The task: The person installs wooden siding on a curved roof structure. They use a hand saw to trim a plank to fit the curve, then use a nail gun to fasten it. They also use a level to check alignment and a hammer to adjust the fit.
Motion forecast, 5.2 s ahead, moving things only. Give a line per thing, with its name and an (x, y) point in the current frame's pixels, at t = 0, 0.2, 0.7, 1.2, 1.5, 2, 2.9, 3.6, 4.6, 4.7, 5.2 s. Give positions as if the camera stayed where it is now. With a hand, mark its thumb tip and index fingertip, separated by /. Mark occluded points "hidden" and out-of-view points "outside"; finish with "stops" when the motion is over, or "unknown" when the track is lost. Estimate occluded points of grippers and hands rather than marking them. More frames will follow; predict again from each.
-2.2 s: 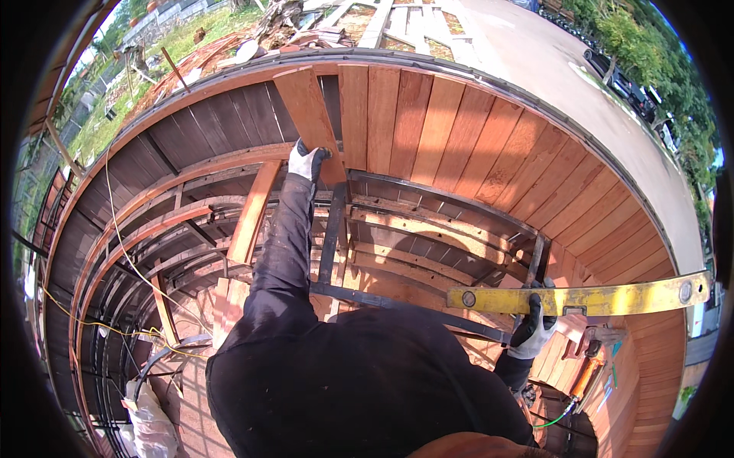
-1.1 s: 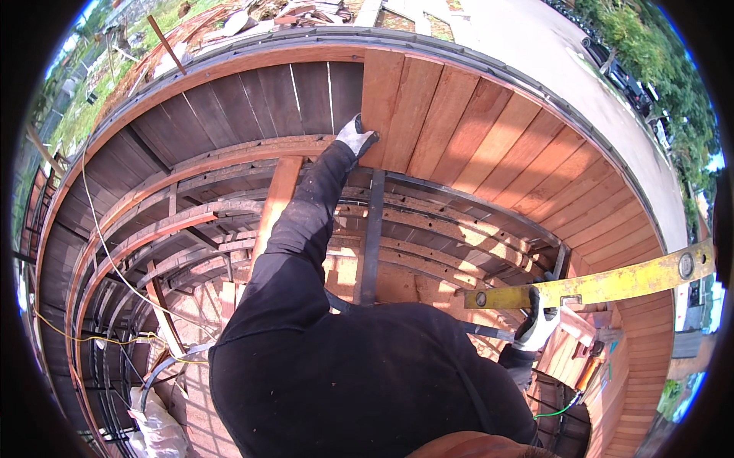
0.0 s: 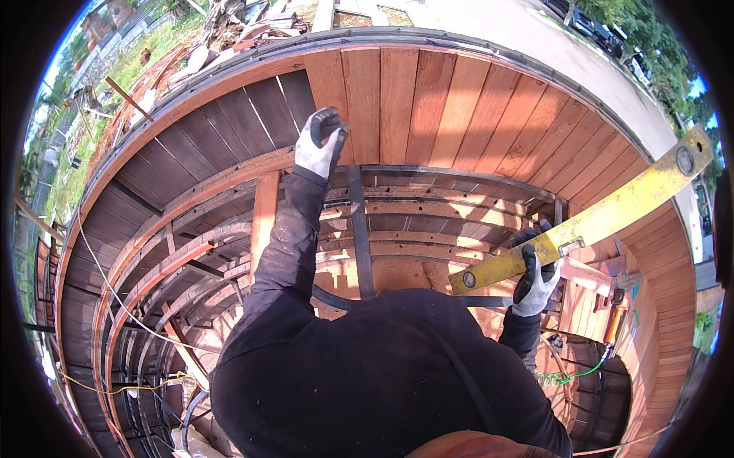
yellow spirit level: (579, 231) (500, 152) (329, 107) (259, 81) (275, 69) (297, 74) (304, 73) (302, 72) (303, 73) (302, 72) (281, 72)
left hand: (345, 136)/(335, 113) (432, 188)/(440, 151) (346, 145)/(344, 127) (291, 113)/(281, 99) (299, 100)/(290, 85) (318, 103)/(309, 88) (320, 101)/(314, 90) (321, 102)/(314, 90) (320, 102)/(313, 91) (320, 103)/(313, 91) (303, 94)/(287, 84)
right hand: (528, 249)/(541, 225) (457, 219)/(463, 193) (386, 245)/(379, 228) (420, 262)/(414, 247) (447, 275)/(444, 263) stops

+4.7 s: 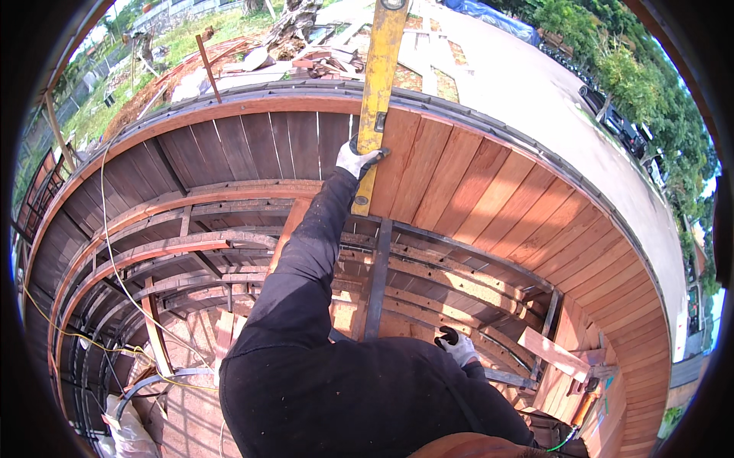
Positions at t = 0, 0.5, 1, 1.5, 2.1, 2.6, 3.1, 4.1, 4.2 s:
yellow spirit level: (373, 118) (359, 112) (291, 229) (325, 261) (342, 275) stops
short reddish wooden plank: (395, 164) (395, 164) (395, 164) (395, 164) (390, 162) (395, 190) (546, 340) (536, 370) (534, 369)
left hand: (378, 152)/(374, 138) (369, 139)/(358, 124) (315, 230)/(309, 229) (329, 261)/(311, 255) (381, 135)/(373, 135) (374, 154)/(360, 145) (542, 310)/(542, 305) (530, 344)/(527, 337) (528, 344)/(525, 336)
right hand: (438, 341)/(442, 331) (441, 339)/(445, 328) (441, 336)/(442, 325) (444, 345)/(446, 333) (451, 344)/(459, 329) (505, 394)/(518, 384) (552, 411)/(561, 405) (567, 374)/(582, 361) (568, 374)/(584, 361)

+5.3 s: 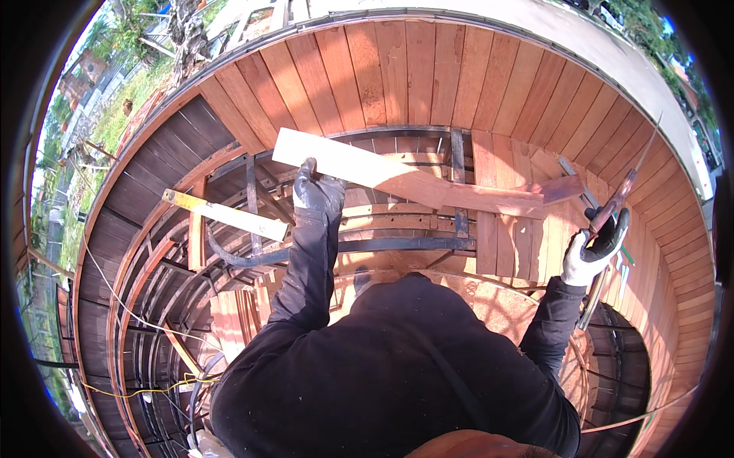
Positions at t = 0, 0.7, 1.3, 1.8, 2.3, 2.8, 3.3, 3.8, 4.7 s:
short reddish wooden plank: (361, 168) (306, 47) (303, 48) (317, 37) (358, 24) (347, 26) (352, 27) (350, 27) (340, 28)
hand saw with wooden handle: (619, 197) (446, 112) (381, 105) (381, 101) (447, 102) (443, 111) (466, 104) (457, 94) (460, 56)
left hand: (313, 158)/(317, 147) (263, 63)/(270, 56) (312, 70)/(305, 63) (336, 48)/(320, 18) (383, 37)/(381, 5) (401, 16)/(394, 3) (418, 8)/(405, 8) (417, 9)/(401, 10) (410, 10)/(392, 5)
right hand: (587, 226)/(621, 210) (461, 210)/(484, 175) (401, 187)/(413, 154) (394, 194)/(411, 159) (432, 190)/(461, 167) (426, 181)/(451, 155) (461, 183)/(485, 156) (450, 182)/(473, 147) (450, 144)/(472, 110)

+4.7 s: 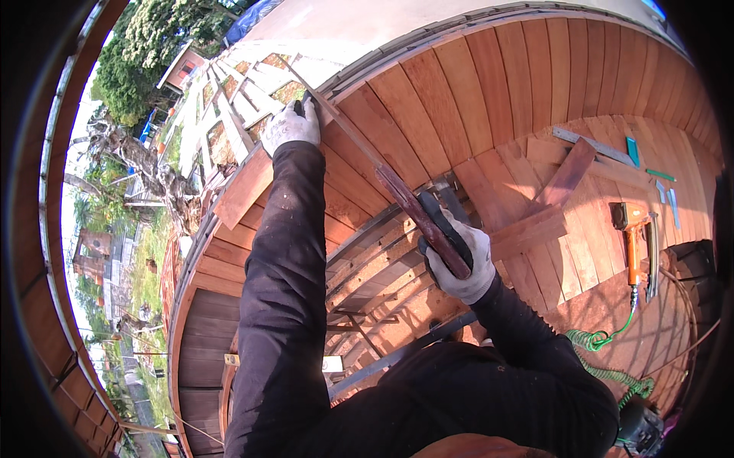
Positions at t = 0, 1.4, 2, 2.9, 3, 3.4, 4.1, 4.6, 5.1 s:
short reddish wooden plank: (264, 164) (275, 161) (275, 155) (274, 154) (274, 154) (274, 157) (280, 152) stops
hand saw with wooden handle: (376, 164) (357, 131) (363, 134) (379, 148) (412, 179) (374, 147) (424, 178) stops
left hand: (309, 99)/(292, 101) (325, 100)/(304, 98) (343, 119)/(305, 97) (341, 119)/(304, 99) (343, 119)/(305, 98) (341, 120)/(304, 97) (346, 116)/(310, 93) (346, 117)/(307, 94) (344, 119)/(304, 91)
right hand: (431, 251)/(433, 201) (410, 188)/(407, 143) (415, 196)/(413, 153) (436, 218)/(437, 171) (458, 253)/(461, 209) (432, 218)/(438, 171) (465, 257)/(481, 207) (470, 250)/(477, 207) (469, 242)/(475, 197)

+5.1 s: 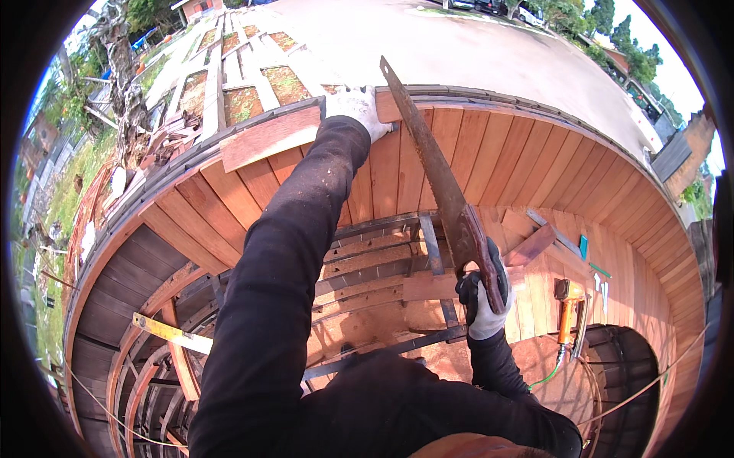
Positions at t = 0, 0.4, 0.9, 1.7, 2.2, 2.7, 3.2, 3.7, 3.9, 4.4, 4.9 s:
short reddish wooden plank: (306, 125) (301, 126) (296, 128) (297, 124) (303, 128) (306, 128) (305, 125) (304, 126) (308, 126) (312, 117) (327, 106)
hand saw with wooden handle: (453, 204) (451, 218) (442, 220) (426, 154) (421, 150) (425, 153) (425, 150) (427, 158) (444, 209) (457, 200) (439, 151)
left hand: (386, 128)/(363, 84) (384, 126)/(360, 86) (381, 128)/(352, 90) (375, 126)/(352, 87) (380, 127)/(358, 89) (385, 122)/(362, 85) (386, 125)/(363, 89) (386, 125)/(363, 88) (392, 125)/(369, 87) (395, 122)/(371, 94) (398, 119)/(386, 94)
right hand: (473, 270)/(482, 238) (472, 285)/(481, 249) (458, 285)/(470, 247) (438, 242)/(460, 205) (444, 220)/(458, 188) (449, 224)/(464, 190) (446, 224)/(459, 195) (448, 230)/(461, 201) (462, 277)/(472, 243) (483, 269)/(493, 247) (461, 208)/(462, 211)

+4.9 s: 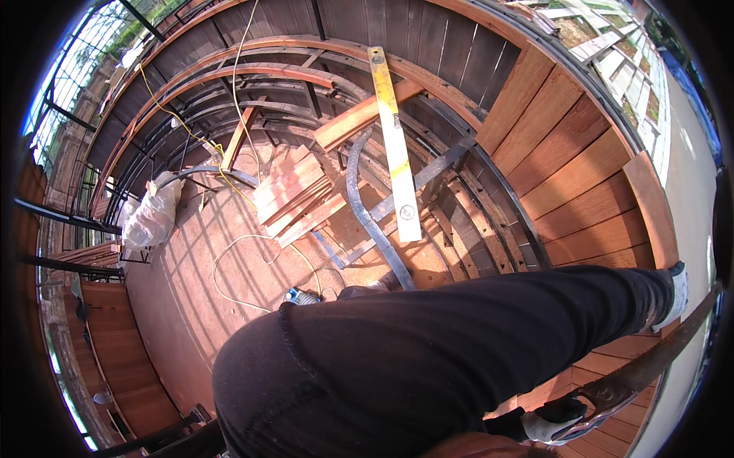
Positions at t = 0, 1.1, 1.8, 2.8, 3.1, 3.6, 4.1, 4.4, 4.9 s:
short reddish wooden plank: (663, 238) (663, 234) (653, 232) (654, 228) (659, 231) (657, 224) (655, 231) stops
hand saw with wooden handle: (633, 376) (627, 380) (581, 406) (577, 397) (622, 384) (629, 378) (624, 380) (625, 379) (629, 375)
left hand: (655, 320)/(673, 300) (653, 325)/(672, 292) (656, 319)/(680, 288) (653, 311)/(678, 278) stops
right hand: (586, 405)/(581, 404) (583, 406)/(593, 404) (527, 439)/(549, 432) (513, 425)/(544, 423) (551, 414)/(579, 414) (564, 408)/(589, 411) (556, 419)/(579, 416) (561, 421)/(582, 415) (561, 418)/(582, 411)

